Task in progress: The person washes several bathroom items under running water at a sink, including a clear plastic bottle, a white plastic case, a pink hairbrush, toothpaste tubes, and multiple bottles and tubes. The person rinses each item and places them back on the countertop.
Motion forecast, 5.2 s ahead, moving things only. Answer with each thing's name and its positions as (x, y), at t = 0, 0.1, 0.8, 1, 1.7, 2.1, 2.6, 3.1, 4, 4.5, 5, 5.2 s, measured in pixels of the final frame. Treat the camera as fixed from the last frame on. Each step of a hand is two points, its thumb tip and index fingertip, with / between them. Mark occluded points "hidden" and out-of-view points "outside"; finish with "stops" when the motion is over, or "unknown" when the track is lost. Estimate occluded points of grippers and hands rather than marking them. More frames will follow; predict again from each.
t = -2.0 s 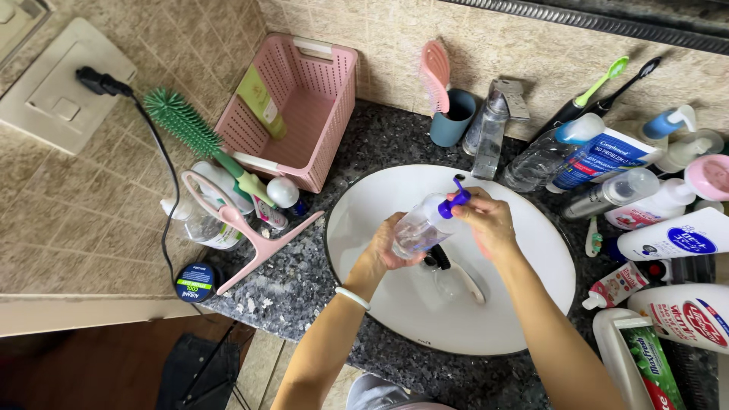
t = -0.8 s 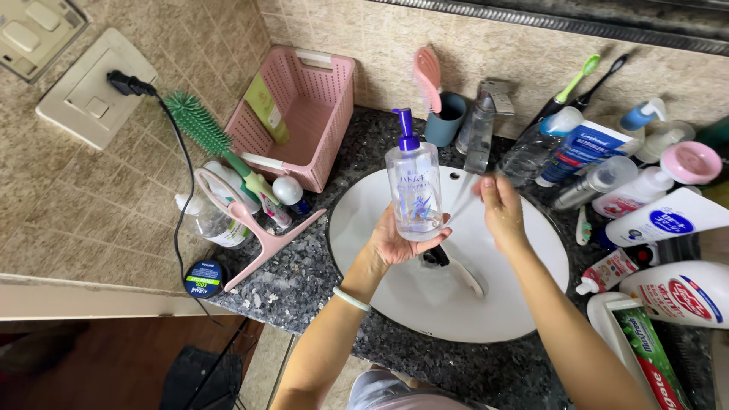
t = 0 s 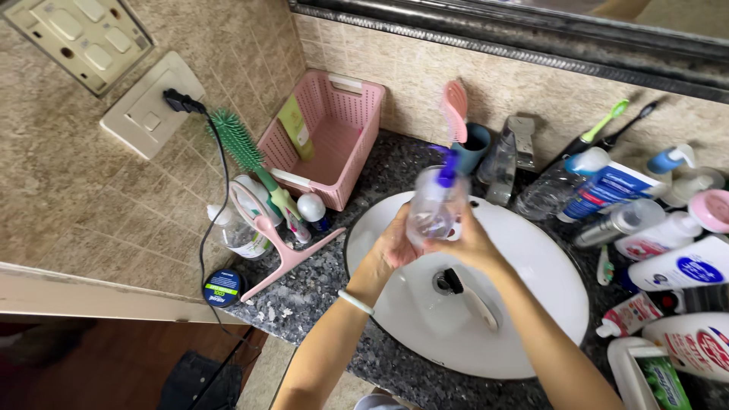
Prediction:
clear bottle with purple pump: (437, 205) (437, 191) (423, 147) stops
light green tube: (296, 126) (296, 126) (307, 101) (311, 92) (468, 238) (471, 237) (473, 227) (459, 221) (480, 231) (468, 219) (478, 227) (485, 232)
left hand: (411, 199)/(441, 207) (407, 191)/(421, 194) (298, 118)/(294, 113) (300, 102)/(296, 92) (443, 207)/(443, 209) (471, 219)/(468, 216) (449, 197)/(465, 209) (464, 205)/(453, 202) (462, 202)/(481, 218) (470, 197)/(464, 199) (462, 201)/(479, 211) (486, 211)/(483, 204)
right hand: (429, 239)/(452, 186) (415, 225)/(438, 185) (406, 176)/(444, 143) (440, 180)/(449, 173) (510, 219)/(497, 224) (483, 234)/(474, 248) (477, 251)/(475, 254) (489, 238)/(470, 249) (506, 251)/(491, 268) (488, 249)/(485, 244) (511, 254)/(487, 267) (512, 256)/(493, 258)

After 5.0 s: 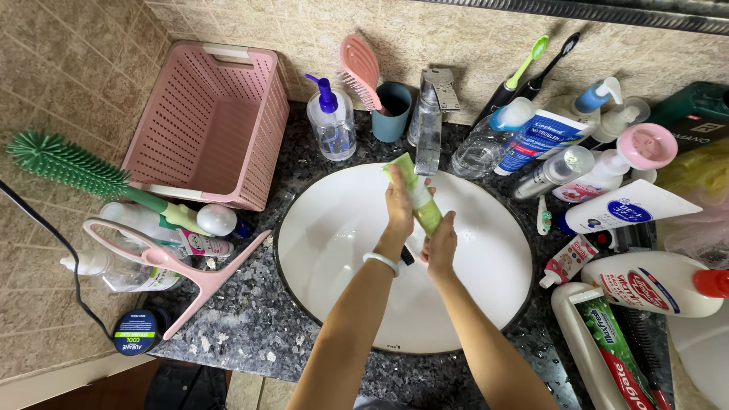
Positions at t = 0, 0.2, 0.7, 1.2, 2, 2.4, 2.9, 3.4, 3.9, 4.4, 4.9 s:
light green tube: (415, 194) (422, 198) (384, 189) (413, 194) (391, 125) stops
blue roll-on deodorant with white cap: (223, 222) (223, 222) (223, 222) (223, 222) (223, 222) (223, 222) (218, 219) (407, 206) (401, 200) (383, 196) (392, 197)
left hand: (394, 169)/(414, 174) (419, 176)/(416, 166) (393, 189)/(380, 170) (414, 199)/(401, 169) (386, 146)/(372, 120) (340, 210)/(317, 195) (244, 223)/(193, 219) (396, 205)/(384, 184) (411, 187)/(392, 187) (391, 180)/(371, 181) (404, 189)/(387, 176)
right hand: (451, 213)/(432, 229) (453, 214)/(436, 218) (421, 190)/(408, 215) (425, 236)/(426, 218) (458, 264)/(462, 248) (435, 257)/(436, 242) (399, 250)/(400, 236) (455, 189)/(414, 205) (426, 192)/(419, 212) (411, 193)/(407, 193) (416, 190)/(410, 209)

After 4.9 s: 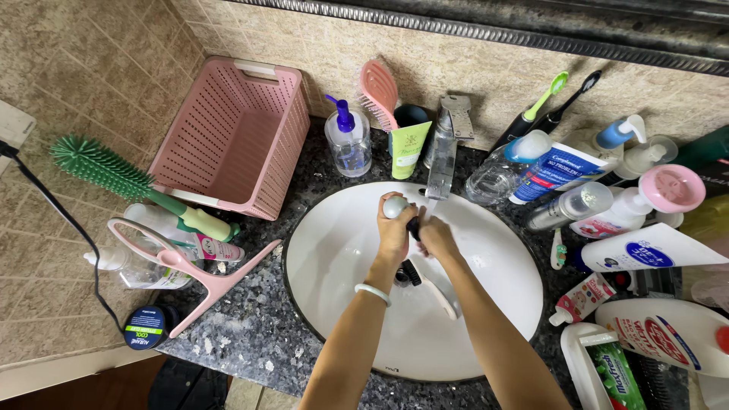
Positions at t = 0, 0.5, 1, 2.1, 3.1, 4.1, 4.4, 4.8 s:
blue roll-on deodorant with white cap: (403, 214) (423, 218) (427, 219) (407, 242) (314, 167) stops
small pink and white tube: (220, 249) (220, 249) (220, 249) (220, 249) hidden (410, 212) (423, 223) (422, 219)
left hand: (416, 207)/(400, 193) (414, 194)/(409, 197) (427, 190)/(432, 199) (420, 252)/(397, 225) (246, 221)/(208, 217) (416, 204)/(424, 207) (409, 197)/(429, 213) (405, 197)/(423, 214)
right hand: (428, 209)/(421, 227) (436, 220)/(437, 221) (422, 239)/(425, 237) (403, 257)/(412, 241) (413, 253)/(427, 237) (426, 224)/(423, 234) (432, 225)/(422, 245) (434, 230)/(425, 228)

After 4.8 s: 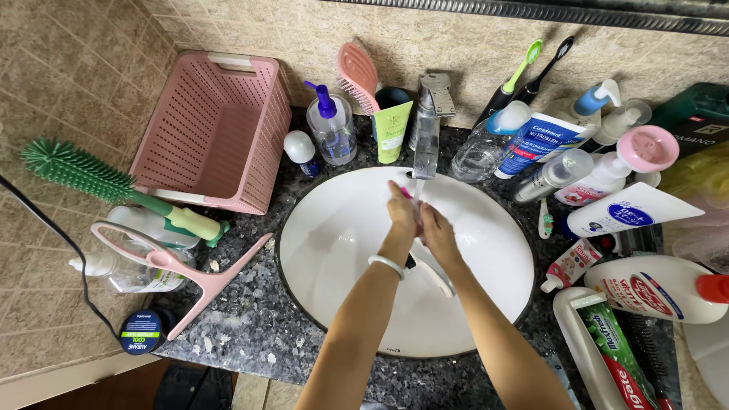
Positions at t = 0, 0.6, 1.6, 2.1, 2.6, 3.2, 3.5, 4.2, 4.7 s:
small pink and white tube: (409, 198) (409, 202) (366, 200) (273, 175) stops
pink squeegee: (204, 281) (204, 281) (204, 281) (204, 281) (204, 281) (252, 284) (385, 242) (419, 240) (413, 215)
left hand: (391, 180)/(410, 195) (400, 176)/(413, 183) (360, 205)/(360, 192) (277, 177)/(273, 171) (277, 233)/(268, 231) (253, 274)/(254, 273) (369, 238)/(369, 237) (413, 190)/(402, 186) (390, 184)/(401, 193)
right hand: (422, 207)/(413, 207) (416, 222)/(419, 206) (428, 228)/(410, 237) (430, 240)/(418, 246) (423, 242)/(414, 247) (418, 243)/(409, 246) (423, 202)/(404, 204) (420, 203)/(418, 213) (449, 219)/(456, 237)

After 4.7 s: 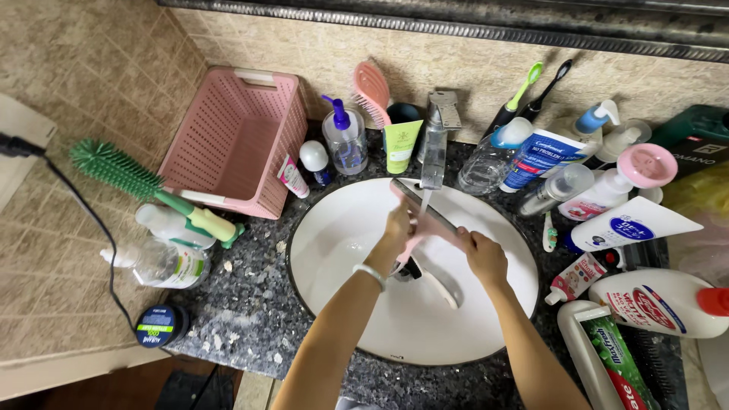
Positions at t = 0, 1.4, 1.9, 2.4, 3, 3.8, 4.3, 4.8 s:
pink squeegee: (425, 227) (410, 248) (415, 252) stops
green bottle brush: (156, 192) (241, 247) (403, 251) (430, 225) (384, 214) (375, 215) (371, 195) (401, 207)
left hand: (403, 197)/(413, 206) (315, 272)/(302, 280) (442, 267)/(434, 245) (407, 194)/(406, 194) (370, 196)/(378, 206) (368, 197)/(368, 214) (362, 172)/(375, 192) (381, 184)/(390, 202)
right hand: (460, 233)/(467, 251) (407, 246)/(400, 243) (441, 239)/(440, 251) (456, 254)/(478, 270) (426, 223)/(432, 223) (443, 208)/(431, 233) (416, 228)/(428, 227) (430, 216)/(430, 221)

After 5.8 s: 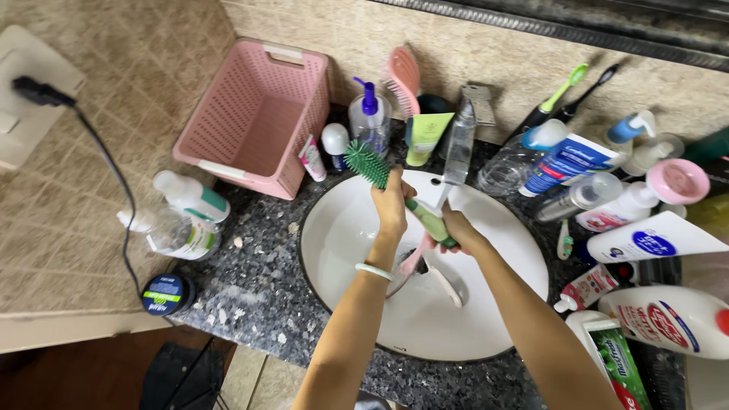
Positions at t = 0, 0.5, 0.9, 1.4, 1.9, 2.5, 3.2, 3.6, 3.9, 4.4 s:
green bottle brush: (401, 196) (424, 226) (419, 261) (414, 266) (411, 281) stops
white bottle with teal label: (193, 197) (193, 197) (212, 201) (235, 205) (439, 218) (434, 213) (430, 206) (419, 205) (416, 201) (426, 216)
left hand: (400, 168)/(401, 183) (299, 228)/(268, 217) (182, 176)/(154, 159) (250, 213)/(220, 189) (434, 210)/(411, 188) (415, 188)/(411, 195) (420, 176)/(413, 176) (404, 183)/(389, 181) (413, 183)/(401, 175) (436, 196)/(423, 178)
right hand: (447, 196)/(433, 226) (469, 235)/(468, 251) (468, 256)/(469, 267) (466, 265)/(471, 272) (475, 206)/(446, 215) (463, 198)/(457, 215) (452, 199)/(436, 205) (426, 226)/(432, 199) (422, 223)/(435, 201) (444, 214)/(434, 244)

